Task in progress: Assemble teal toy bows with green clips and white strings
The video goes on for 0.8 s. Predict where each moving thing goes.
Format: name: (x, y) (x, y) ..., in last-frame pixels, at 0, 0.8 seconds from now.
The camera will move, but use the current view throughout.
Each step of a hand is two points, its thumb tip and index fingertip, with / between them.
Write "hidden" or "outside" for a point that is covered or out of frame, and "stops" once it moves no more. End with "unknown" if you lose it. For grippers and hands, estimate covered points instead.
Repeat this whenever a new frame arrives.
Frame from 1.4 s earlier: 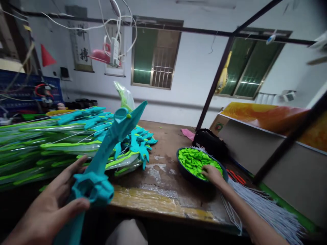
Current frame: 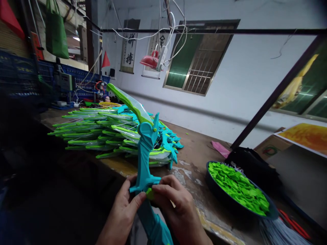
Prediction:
teal toy bow with green limbs: (144, 185) (143, 192)
left hand: (145, 186)/(142, 176) (148, 193)/(141, 183)
right hand: (157, 193)/(150, 192) (151, 197)/(149, 189)

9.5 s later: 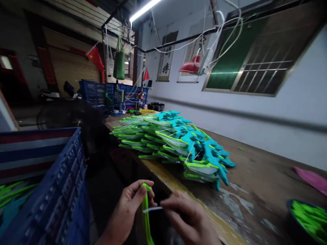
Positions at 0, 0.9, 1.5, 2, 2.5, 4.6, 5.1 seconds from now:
teal toy bow with green limbs: (147, 221) (124, 209) (131, 201) (139, 200) (144, 198) hidden hidden
white string: hidden (132, 209) (127, 210) (142, 203) (154, 197) hidden hidden
left hand: (144, 184)/(149, 184) (118, 205)/(129, 210) (126, 198)/(135, 203) unknown

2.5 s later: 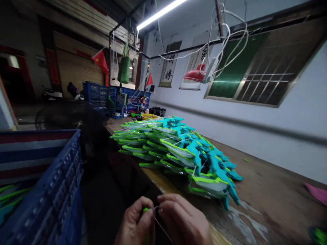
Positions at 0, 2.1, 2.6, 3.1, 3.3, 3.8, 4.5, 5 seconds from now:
teal toy bow with green limbs: (147, 221) hidden hidden (143, 244) outside outside outside outside
white string: (159, 223) hidden hidden hidden (159, 239) (159, 234) (166, 237) (161, 230)

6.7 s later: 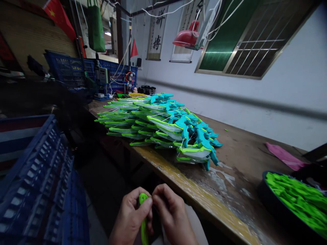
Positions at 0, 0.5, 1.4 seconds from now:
left hand: (153, 195)/(150, 204) (149, 193)/(144, 205) (149, 192)/(144, 211)
right hand: (155, 195)/(155, 203) (155, 203)/(148, 205) (155, 202)/(149, 202)

